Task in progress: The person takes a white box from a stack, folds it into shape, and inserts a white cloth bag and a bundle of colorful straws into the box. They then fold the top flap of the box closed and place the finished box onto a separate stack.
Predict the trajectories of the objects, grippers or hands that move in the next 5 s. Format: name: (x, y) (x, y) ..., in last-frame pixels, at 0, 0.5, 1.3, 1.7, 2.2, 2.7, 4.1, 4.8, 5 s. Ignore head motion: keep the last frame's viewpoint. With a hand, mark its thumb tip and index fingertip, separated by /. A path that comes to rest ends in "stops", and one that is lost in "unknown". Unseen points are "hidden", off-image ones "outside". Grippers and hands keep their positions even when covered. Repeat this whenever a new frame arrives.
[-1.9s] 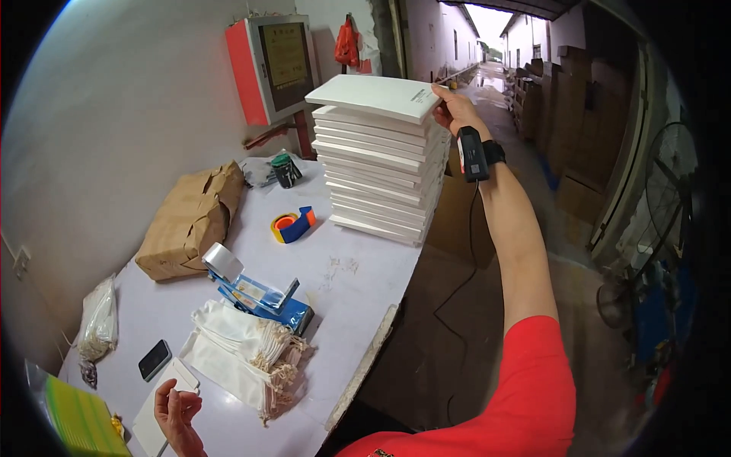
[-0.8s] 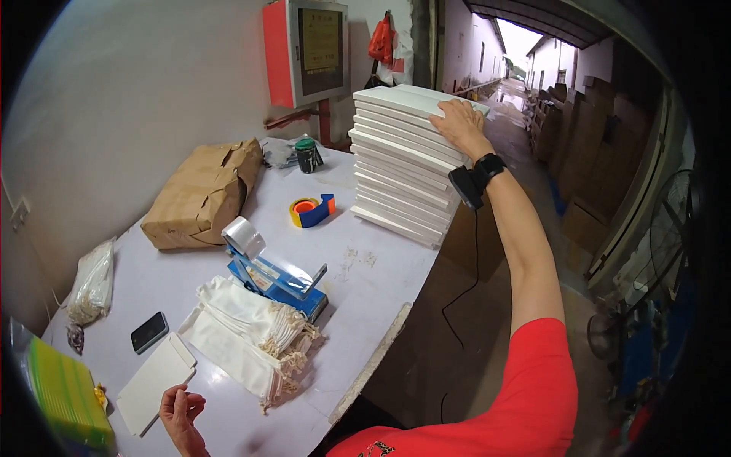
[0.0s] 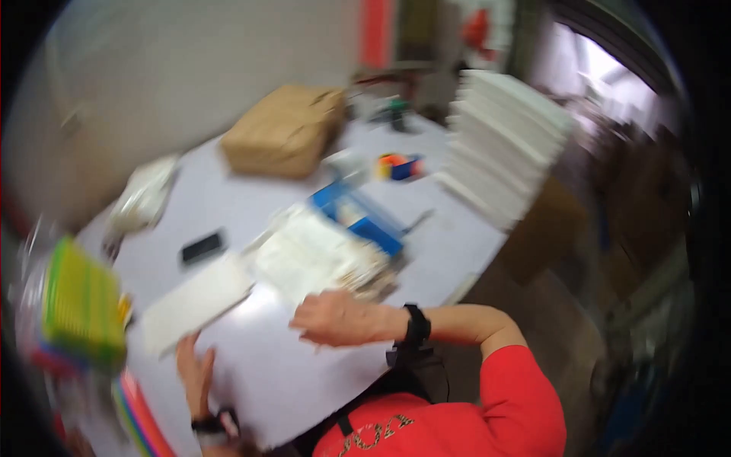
white folding cardboard box: (194, 302) (202, 303) (196, 302) (298, 415) (330, 430) (280, 389) (224, 348) (249, 341) (236, 351)
left hand: (212, 349)/(199, 334) (216, 356)/(195, 337) (166, 315)/(150, 300) (290, 413)/(275, 394) (316, 424)/(304, 415) (261, 356)/(257, 362) (210, 377)/(199, 363) (200, 367)/(168, 354) (195, 373)/(163, 364)
right hand: (312, 334)/(301, 321) (233, 277)/(236, 262) (230, 284)/(223, 273) (328, 370)/(318, 369) (343, 394)/(346, 390) (279, 387)/(261, 348) (242, 323)/(236, 270) (283, 327)/(273, 277) (274, 334)/(261, 286)

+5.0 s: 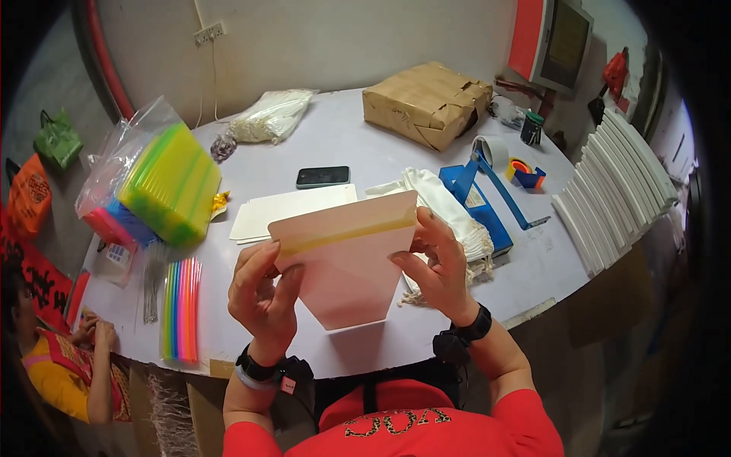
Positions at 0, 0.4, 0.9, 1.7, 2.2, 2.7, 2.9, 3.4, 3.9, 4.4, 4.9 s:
left hand: (299, 267)/(274, 243) (296, 245)/(286, 225) (310, 251)/(310, 239) (312, 255)/(315, 242) (316, 259)/(312, 242) (311, 265)/(304, 253) (283, 261)/(282, 253) (288, 247)/(289, 239) (290, 245)/(286, 235) (311, 235)/(309, 224) (318, 243)/(313, 229)
right hand: (392, 260)/(411, 205) (396, 229)/(397, 200) (395, 240)/(399, 227) (391, 250)/(390, 237) (365, 249)/(380, 233) (392, 252)/(398, 229) (507, 184)/(515, 173) (536, 196)/(537, 206) (529, 235)/(528, 247) (377, 242)/(387, 229) (355, 222)/(363, 214)

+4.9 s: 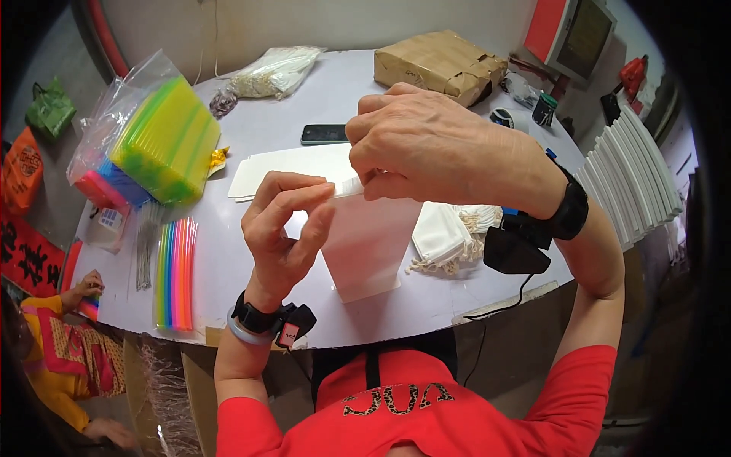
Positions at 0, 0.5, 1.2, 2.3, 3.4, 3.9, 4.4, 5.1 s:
white folding cardboard box: (365, 238) (365, 238) (365, 247) (367, 235) (371, 238) (380, 254) (401, 249) (296, 288)
left hand: (332, 204)/(328, 187) (344, 211)/(328, 189) (347, 220)/(330, 208) (336, 190)/(320, 183) (352, 219)/(330, 201) (358, 257)/(349, 221) (360, 263)/(346, 236) (164, 284)/(149, 279)
right hand: (377, 182)/(386, 174) (375, 171)/(385, 158) (395, 188)/(397, 183) (416, 190)/(360, 166) (373, 184)/(324, 163) (397, 183)/(393, 154) (426, 264)/(418, 247) (290, 341)/(273, 325)

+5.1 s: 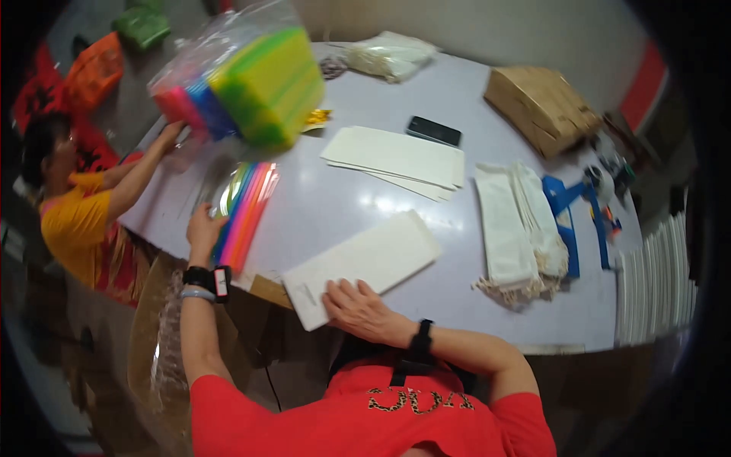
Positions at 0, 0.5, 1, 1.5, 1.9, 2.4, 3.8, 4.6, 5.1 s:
white folding cardboard box: (363, 267) (371, 259) (371, 259) (371, 259) (371, 259) (371, 259) (371, 259) (374, 266) (417, 283)
pack of colorful straws: (242, 217) (404, 206) (537, 298) (532, 273) (535, 270) (488, 298) (493, 263) (492, 260) (562, 240)
white cloth drawstring bag: (505, 228) (505, 228) (482, 227) (511, 194) (498, 188) (454, 250) (438, 233) (433, 254) (561, 205)
left hand: (225, 220)/(210, 210) (369, 224)/(371, 206) (482, 172)/(480, 168) (509, 164)/(505, 161) (508, 176)/(499, 172) (473, 217)/(475, 211) (407, 251)/(403, 200) (364, 305)/(381, 257) (417, 284)/(434, 229)
right hand: (340, 316)/(332, 296) (427, 244)/(419, 220) (553, 313)/(545, 299) (548, 291)/(542, 273) (531, 291)/(521, 269) (504, 303)/(491, 289) (468, 233)/(492, 239) (452, 245)/(477, 243) (471, 259)/(493, 225)

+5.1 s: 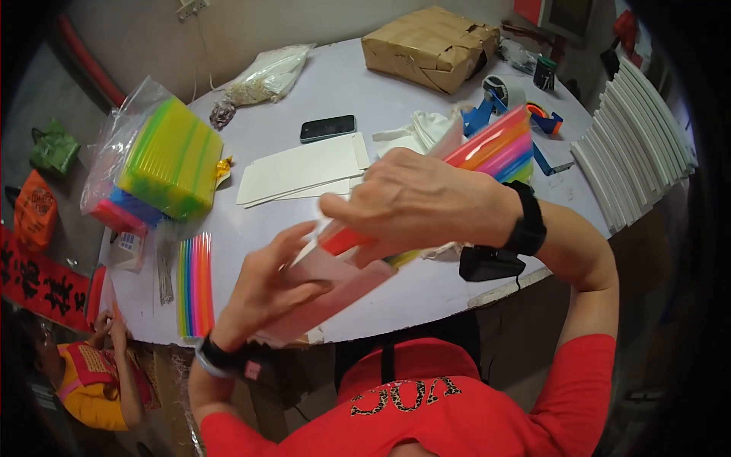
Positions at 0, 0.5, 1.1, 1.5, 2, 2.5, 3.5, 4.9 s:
white folding cardboard box: (320, 291) (367, 310) (357, 305) (335, 303) (314, 298) (319, 285) (348, 288) (311, 292)
pack of colorful straws: (457, 177) (497, 112) (383, 225) (335, 266) hidden hidden hidden hidden
white cloth drawstring bag: (448, 139) (384, 108) (349, 196) (322, 230) (296, 260) (308, 258) (326, 253) (304, 265)
left hand: (326, 290)/(319, 234) (411, 253)/(401, 160) (386, 267)/(383, 219) (324, 261)/(337, 249) (280, 263)/(280, 255) (270, 253)/(261, 245) (322, 279)/(337, 248) (265, 267)/(242, 255)
right hand: (357, 247)/(362, 205) (502, 143)/outside (403, 233)/(410, 187) (352, 287)/(358, 229) (336, 257)/(337, 239) (341, 255)/(354, 240) (359, 249)/(345, 225) (362, 250)/(323, 231)

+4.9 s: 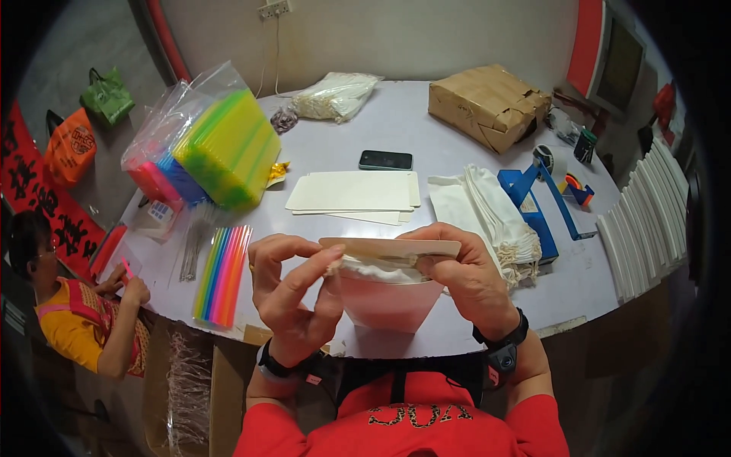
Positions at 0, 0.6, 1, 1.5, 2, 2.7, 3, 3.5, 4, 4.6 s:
white folding cardboard box: (386, 295) (386, 294) (385, 286) (385, 281) (382, 280) (381, 287) (373, 275) (389, 250) (388, 244) (391, 251)
white cloth drawstring bag: (380, 271) (380, 274) (377, 259) (377, 256) (379, 253) hidden hidden hidden hidden hidden
left hand: (342, 265)/(334, 247) (331, 262)/(328, 249) (343, 263)/(328, 254) (348, 262)/(316, 241) (344, 264)/(326, 250) (347, 280)/(329, 254) (336, 282)/(313, 265) (362, 252)/(370, 238) (354, 237)/(358, 218) (354, 227)/(362, 210)
right hand: (429, 270)/(402, 246) (432, 275)/(402, 249) (431, 261)/(403, 240) (435, 259)/(404, 236) (424, 252)/(405, 235) (407, 280)/(399, 270) (413, 265)/(404, 258) (406, 231)/(396, 197) (408, 230)/(403, 206) (406, 217)/(409, 212)

